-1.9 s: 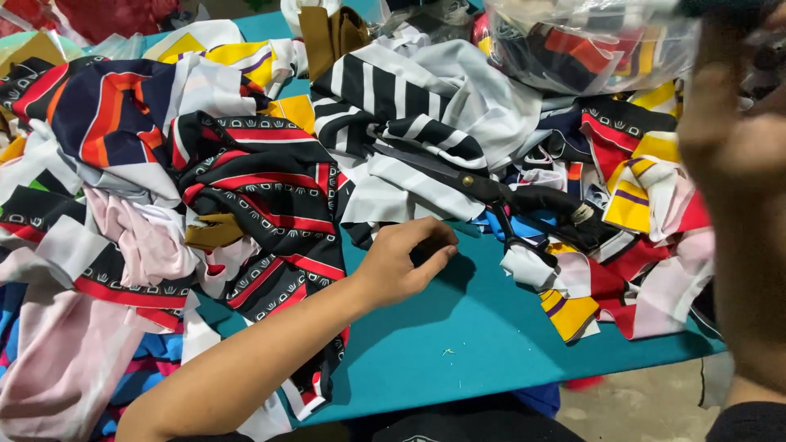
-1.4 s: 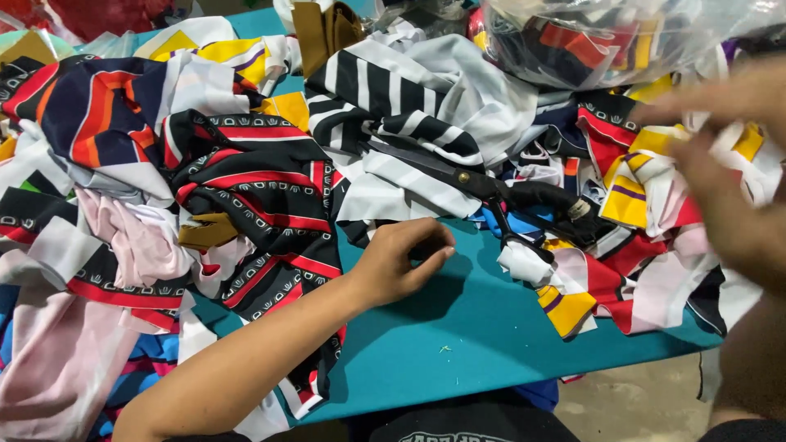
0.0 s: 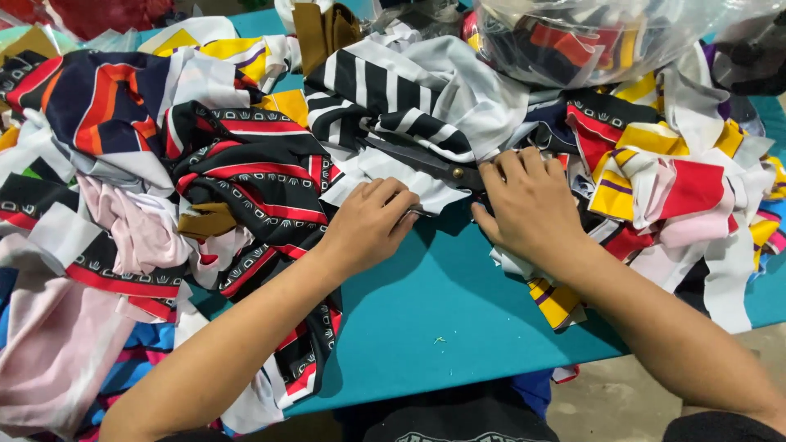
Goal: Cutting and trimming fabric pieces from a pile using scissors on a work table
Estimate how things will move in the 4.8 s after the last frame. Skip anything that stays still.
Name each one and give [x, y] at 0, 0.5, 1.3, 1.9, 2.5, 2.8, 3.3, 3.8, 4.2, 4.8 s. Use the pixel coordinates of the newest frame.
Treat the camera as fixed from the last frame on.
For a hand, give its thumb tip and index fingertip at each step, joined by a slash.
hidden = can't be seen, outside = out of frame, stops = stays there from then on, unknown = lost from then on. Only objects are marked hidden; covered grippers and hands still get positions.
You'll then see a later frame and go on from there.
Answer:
large black tailor's scissors: [458, 173] [513, 139] [501, 116] [492, 128] stops
black and white striped fabric: [399, 123] [388, 131] [386, 151] [388, 156] [380, 153] [383, 161] [381, 178] [382, 206] [405, 204] [404, 221]
left hand: [415, 212]/[415, 205] [399, 193]/[403, 189] [441, 262]/[442, 247] [373, 182]/[364, 184] [358, 145]/[348, 133] [345, 144]/[322, 82] [331, 147]/[320, 105] [381, 190]/[352, 139] [373, 184]/[375, 164] [352, 164]/[353, 138]
right hand: [472, 203]/[488, 168] [528, 160]/[542, 136] [511, 158]/[520, 135] [433, 238]/[415, 220] [425, 215]/[426, 193] [449, 202]/[446, 189] [457, 201]/[463, 199] [412, 299]/[403, 306] [465, 186]/[452, 176] [489, 158]/[495, 126]

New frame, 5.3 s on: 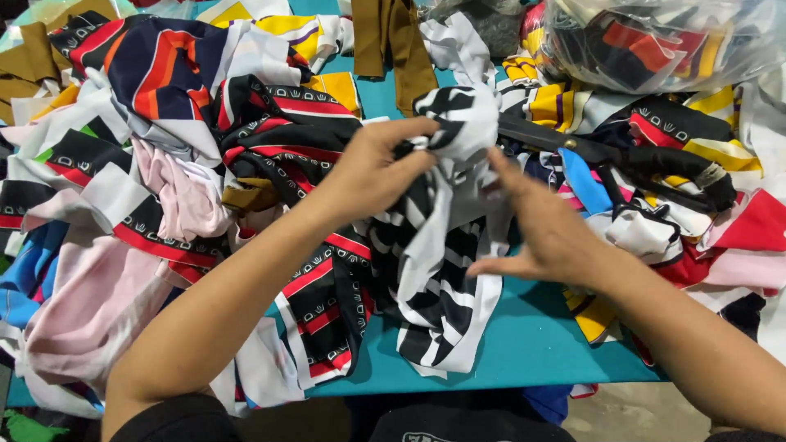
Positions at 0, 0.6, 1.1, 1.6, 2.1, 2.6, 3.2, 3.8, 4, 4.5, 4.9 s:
large black tailor's scissors: [572, 144] [572, 144] [572, 144] [595, 151] [604, 153] [691, 142] [504, 136] [581, 106] [576, 145] [568, 151] [593, 143]
black and white striped fabric: [445, 221] [469, 153] [464, 164] [466, 162] [445, 155] [461, 166] [443, 166] [435, 174] [420, 152] [453, 180] [457, 186]
left hand: [432, 153]/[455, 141] [433, 55]/[405, 4] [485, 189]/[508, 101] [418, 119]/[430, 115] [355, 90]/[373, 70] [483, 117]/[525, 34] [391, 96]/[392, 95] [353, 135]/[369, 91] [431, 199]/[454, 195] [447, 122]/[464, 90] [491, 61]/[489, 63]
right hand: [470, 267]/[491, 157] [565, 147]/[597, 77] [565, 155]/[566, 112] [575, 167]/[607, 132] [609, 181]/[636, 135] [677, 177]/[689, 150] [496, 170]/[506, 94] [558, 141]/[583, 88] [550, 176]/[561, 149] [538, 176]/[556, 174] [552, 165]/[570, 172]

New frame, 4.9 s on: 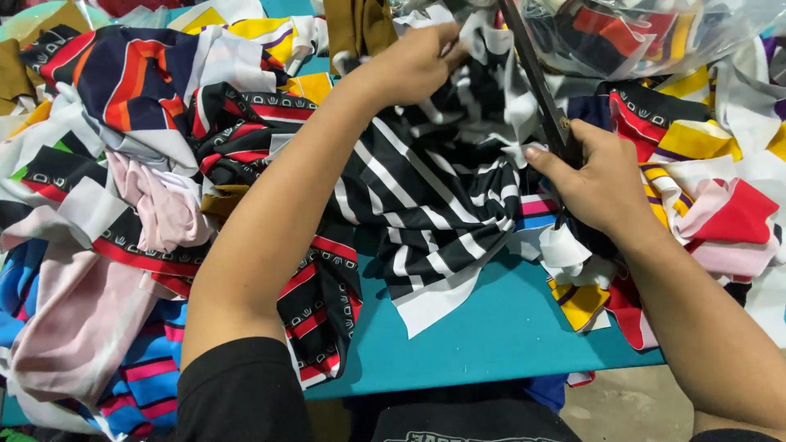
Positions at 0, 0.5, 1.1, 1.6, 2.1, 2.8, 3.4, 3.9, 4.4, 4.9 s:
large black tailor's scissors: [560, 128] [555, 129] [566, 126] [579, 137] [529, 159] [600, 124] [529, 152] [535, 145] [530, 146] [479, 180]
black and white striped fabric: [436, 178] [441, 179] [446, 175] [435, 181] [436, 175] [479, 136] [467, 138] [458, 137] [450, 138] [454, 127]
left hand: [463, 50]/[462, 52] [413, 111]/[448, 83] [462, 145]/[452, 107] [486, 89]/[472, 101] [451, 100]/[417, 56] [381, 40]/[383, 22] [404, 64]/[397, 52] [328, 79]/[336, 29] [470, 279]/[465, 271] [500, 253]/[483, 202]
right hand: [528, 152]/[547, 158] [525, 153]/[546, 161] [531, 150]/[556, 162] [543, 151]/[567, 146] [508, 189]/[515, 144] [576, 146]/[600, 123] [506, 182]/[513, 145] [518, 178]/[521, 139] [514, 170]/[527, 134] [481, 201]/[478, 153]

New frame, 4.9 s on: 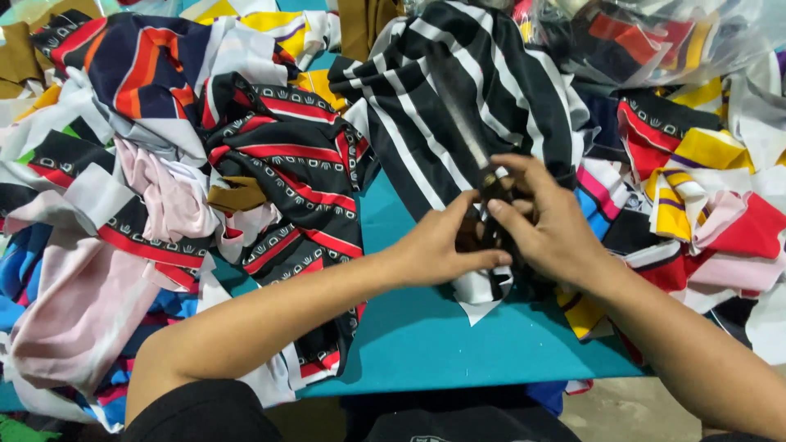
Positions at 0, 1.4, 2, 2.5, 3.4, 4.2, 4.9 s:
large black tailor's scissors: [491, 182] [475, 177] [523, 175] [558, 166] [526, 140] [532, 136] [568, 133]
black and white striped fabric: [457, 129] [457, 129] [457, 129] [457, 129] [470, 131] [473, 123] [466, 118]
left hand: [510, 256]/[494, 204] [482, 202]/[486, 204] [531, 199]/[523, 215] [506, 185]/[503, 202] [427, 218]/[414, 214] [457, 213]/[483, 194] [462, 201]/[480, 182]
right hand: [493, 203]/[491, 154] [598, 246]/[591, 207] [506, 282]/[539, 205] [535, 261]/[546, 201] [507, 221]/[530, 167] [506, 219]/[533, 164] [529, 229]/[554, 164]

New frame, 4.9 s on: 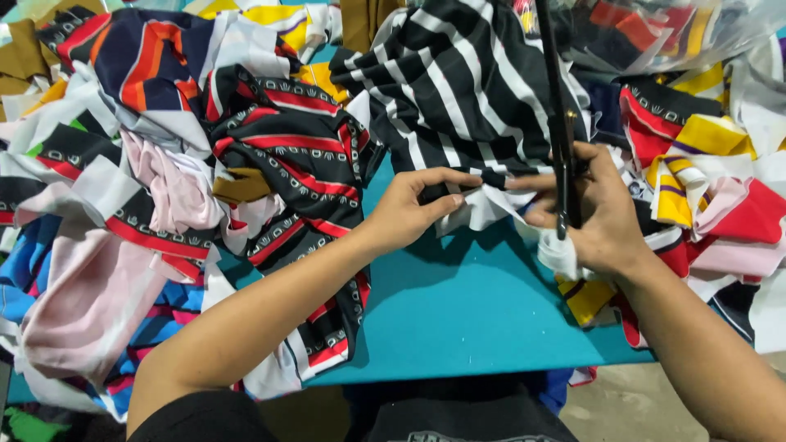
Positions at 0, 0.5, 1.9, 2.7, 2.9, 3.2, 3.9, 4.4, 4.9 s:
large black tailor's scissors: [564, 123] [524, 241] [492, 228] [482, 234] [486, 234] [487, 239] [485, 230] [486, 236] [486, 237]
black and white striped fabric: [464, 110] [470, 89] [462, 92] [459, 92] [461, 92] [460, 94] [458, 93] [457, 104] [463, 103]
left hand: [461, 193]/[478, 174] [434, 140]/[434, 106] [450, 180]/[440, 92] [448, 179]/[435, 87] [437, 151]/[440, 97] [442, 161]/[444, 104] [448, 179]/[449, 110] stops
right hand: [527, 219]/[551, 155] [574, 329]/[532, 272] [549, 314]/[489, 268] [498, 308]/[480, 279] [500, 310]/[481, 279] [507, 315]/[484, 279] [525, 307]/[485, 279] stops

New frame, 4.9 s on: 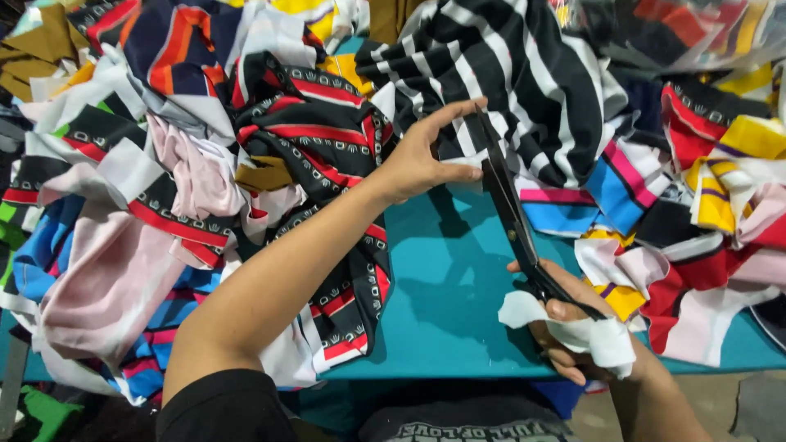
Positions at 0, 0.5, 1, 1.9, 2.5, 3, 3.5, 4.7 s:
large black tailor's scissors: [517, 233] [516, 228] [518, 232] [513, 237] [512, 238] [508, 218] [507, 188] [512, 202]
black and white striped fabric: [504, 91] [502, 85] [500, 90] [499, 86] [501, 88] [501, 84] [493, 73] [498, 73]
left hand: [481, 174]/[485, 104] [482, 171]/[487, 103] [481, 174]/[484, 103] [476, 164]/[482, 100] [477, 163]/[479, 98] [475, 154]/[463, 77] [460, 127]/[449, 67] [478, 137]/[456, 58]
right hand: [552, 308]/[510, 271] [557, 304]/[513, 266] [564, 304]/[514, 268] [560, 315]/[516, 265] [564, 322]/[507, 271] [570, 293]/[505, 257] [585, 261]/[507, 224] [560, 277]/[505, 242]

